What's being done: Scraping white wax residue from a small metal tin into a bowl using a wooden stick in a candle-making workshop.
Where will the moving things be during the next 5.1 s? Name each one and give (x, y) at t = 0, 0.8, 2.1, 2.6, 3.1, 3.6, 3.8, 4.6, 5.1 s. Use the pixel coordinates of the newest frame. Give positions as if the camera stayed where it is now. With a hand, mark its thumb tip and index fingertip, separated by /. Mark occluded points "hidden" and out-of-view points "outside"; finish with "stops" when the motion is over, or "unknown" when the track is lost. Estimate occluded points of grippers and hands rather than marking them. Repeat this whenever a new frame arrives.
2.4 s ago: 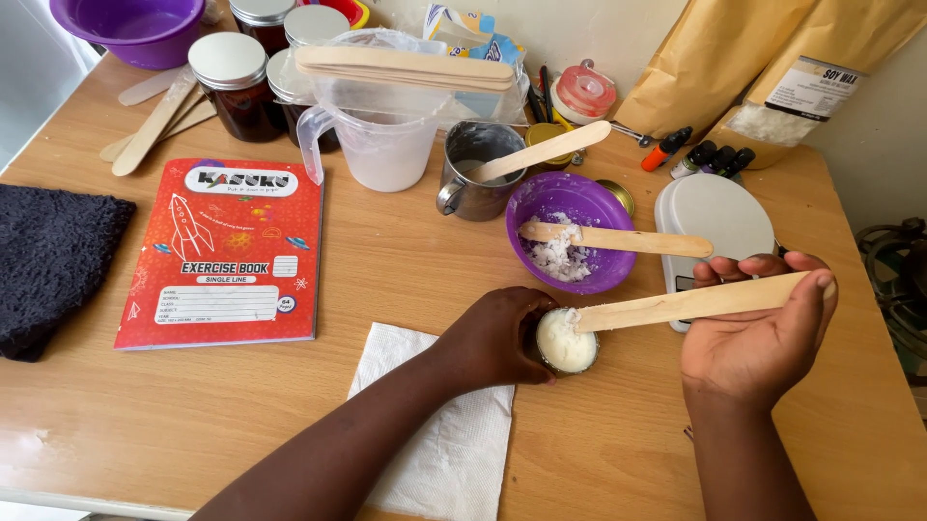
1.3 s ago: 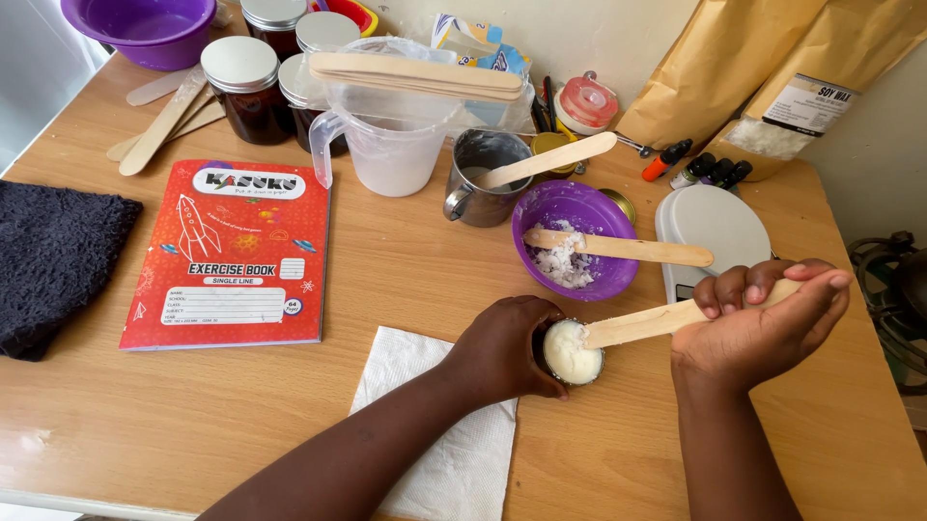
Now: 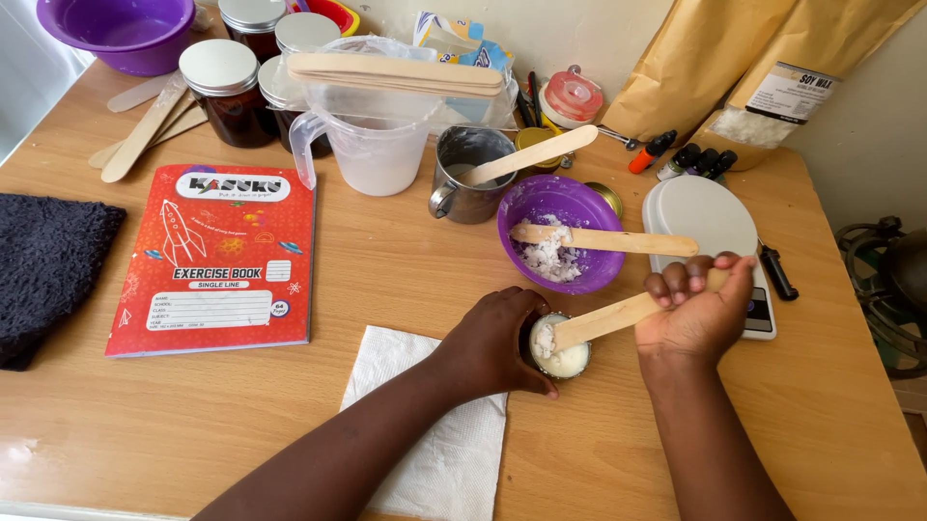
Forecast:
wide flat wooden stick: (645, 305) (700, 316) (693, 313) (683, 308) (664, 309) (645, 309) (641, 310) (692, 320) (685, 313)
right hand: (751, 254)/(720, 267) (855, 280)/(793, 288) (822, 270)/(771, 281) (802, 259)/(761, 277) (770, 258)/(739, 274) (732, 255)/(714, 273) (730, 255)/(708, 273) (849, 290)/(792, 299) (831, 281)/(778, 297)

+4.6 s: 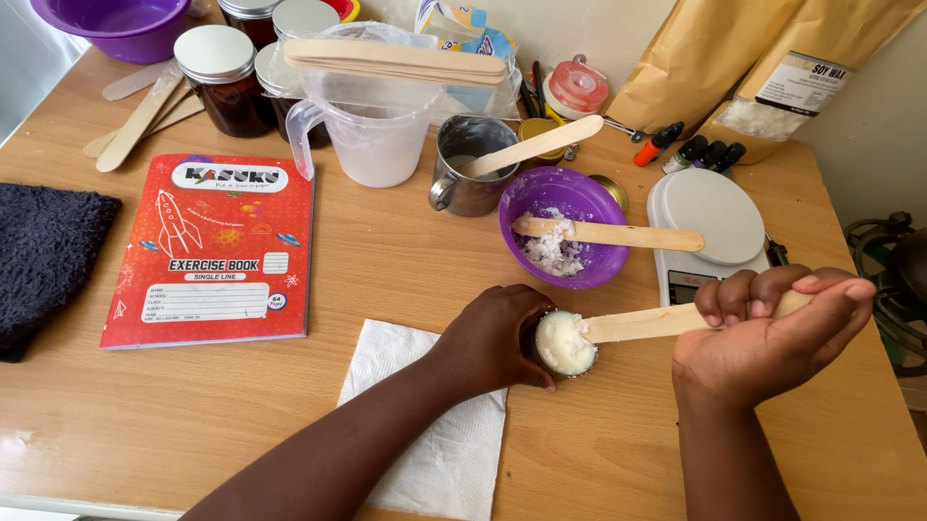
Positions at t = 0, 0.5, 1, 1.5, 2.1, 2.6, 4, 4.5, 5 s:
wide flat wooden stick: (698, 317) (691, 310) (673, 303) (648, 301) (707, 312) (699, 316) (656, 302) (649, 304) (708, 311)
right hand: (864, 288)/(803, 296) (845, 278)/(788, 294) (805, 259)/(758, 281) (750, 249)/(725, 269) (871, 283)/(800, 299) (857, 293)/(796, 304) (760, 249)/(732, 273) (744, 248)/(721, 269) (865, 273)/(803, 294)

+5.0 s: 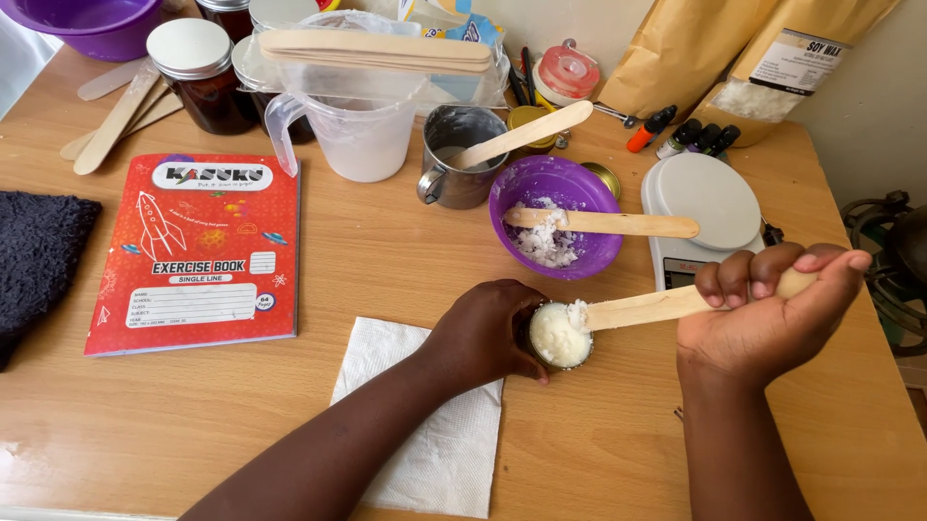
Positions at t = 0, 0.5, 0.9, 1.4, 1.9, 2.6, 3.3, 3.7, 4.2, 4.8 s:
wide flat wooden stick: (701, 300) (694, 301) (680, 294) (659, 290) (641, 290) (686, 297) (705, 303) (689, 294) (666, 292) (645, 296)
left hand: (545, 390)/(547, 316) (545, 388)/(547, 316) (547, 391)/(552, 317) (545, 390)/(549, 317) (545, 390)/(549, 305) (535, 367)/(551, 303) (545, 380)/(556, 310) stops
right hand: (862, 257)/(798, 280) (852, 265)/(791, 279) (821, 248)/(770, 269) (776, 235)/(739, 263) (737, 225)/(711, 249) (828, 249)/(775, 271) (860, 265)/(798, 275) (836, 239)/(781, 262) (770, 233)/(743, 256) (727, 238)/(710, 256)

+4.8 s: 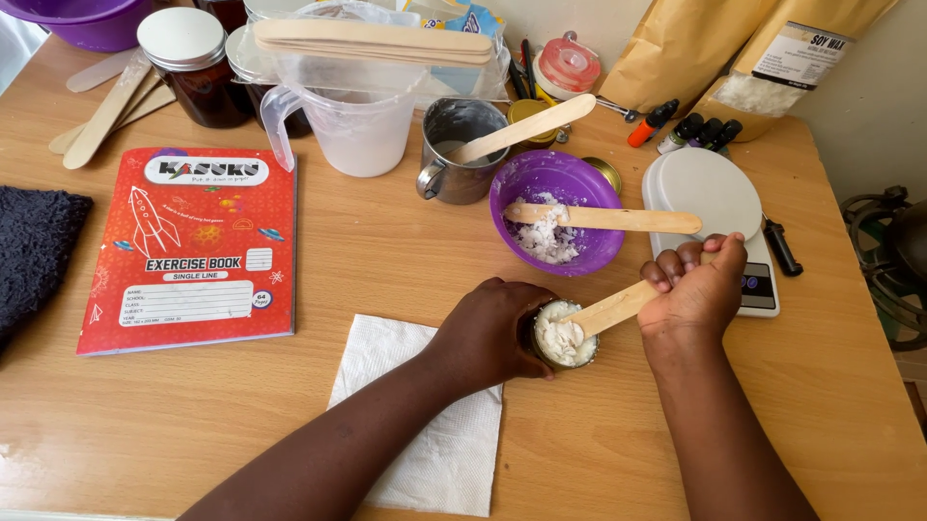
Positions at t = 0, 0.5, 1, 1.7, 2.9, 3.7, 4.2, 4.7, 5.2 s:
small metal tin of white wax: (562, 334) (561, 334) (557, 337) (560, 337) (561, 338) (559, 337) (560, 337) (560, 313) (572, 167)
wide flat wooden stick: (646, 292) (651, 291) (702, 298) (704, 299) (668, 291) (650, 290) (695, 300) (750, 306) (713, 231)
left hand: (551, 382)/(558, 304) (544, 386)/(559, 293) (544, 389)/(561, 294) (551, 390)/(558, 313) (555, 392)/(561, 313) (548, 397)/(558, 301) (548, 392)/(557, 295) (562, 359)/(555, 279) (527, 196)/(584, 123)
right hand: (729, 234)/(712, 252) (736, 233)/(721, 253) (861, 247)/(800, 270) (868, 258)/(799, 271) (785, 232)/(749, 254) (748, 223)/(723, 249) (864, 262)/(792, 282) (906, 323)/(795, 292) (805, 252)/(746, 237)

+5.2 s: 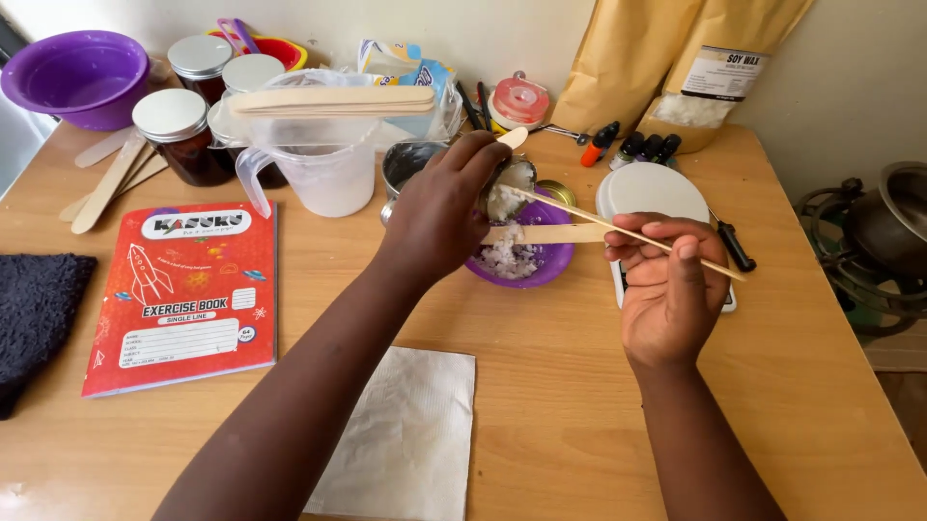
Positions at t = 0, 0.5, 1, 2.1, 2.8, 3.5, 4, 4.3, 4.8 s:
wide flat wooden stick: (623, 232) (610, 236) (614, 254) (622, 253) (604, 269) (610, 261) (632, 256) (608, 274) (609, 277)
left hand: (469, 216)/(506, 150) (481, 191)/(519, 152) (490, 189)/(534, 166) (489, 196)/(529, 162) (501, 229)/(512, 160) (493, 225)/(515, 160) (493, 201)/(523, 164) (488, 200)/(520, 164) (487, 190)/(528, 158)
right hand: (694, 242)/(653, 234) (657, 246)/(648, 248) (649, 255)/(649, 261) (670, 264)/(662, 261) (623, 302)/(639, 294) (619, 280)/(640, 279) (676, 268)/(676, 262) (645, 290)/(653, 271) (633, 313)/(647, 292)

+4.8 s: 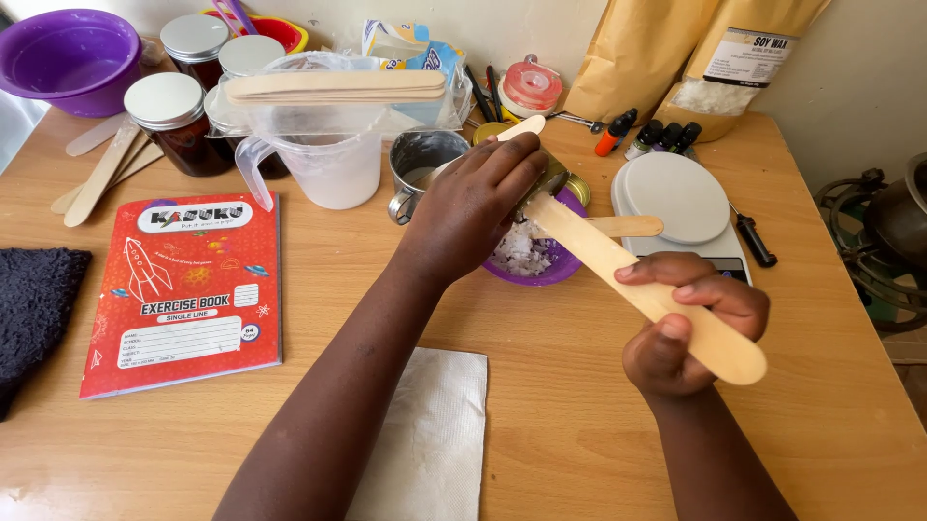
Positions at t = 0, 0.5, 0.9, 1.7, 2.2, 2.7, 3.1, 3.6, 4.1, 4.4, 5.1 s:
small metal tin of white wax: (536, 177) (532, 173) (532, 172) (523, 165) (523, 292) (545, 374) (543, 365) stops
wide flat wooden stick: (642, 285) (646, 284) (613, 273) (652, 252) (704, 270) (656, 290) (661, 300) (659, 317) (660, 305) (658, 300) (638, 298)
left hand: (504, 186)/(551, 152) (507, 181)/(547, 145) (505, 180)/(552, 149) (500, 176)/(520, 134) (535, 343)/(499, 282) (536, 415)/(534, 344) stops
right hand: (671, 326)/(683, 301) (671, 316)/(684, 299) (632, 288)/(635, 285) (685, 242)/(684, 245) (815, 259)/(758, 240) (737, 237)/(687, 240) (759, 258)/(716, 250) (752, 283)/(712, 283) (761, 257)/(710, 266) (757, 245)/(706, 261) (729, 232)/(682, 256)

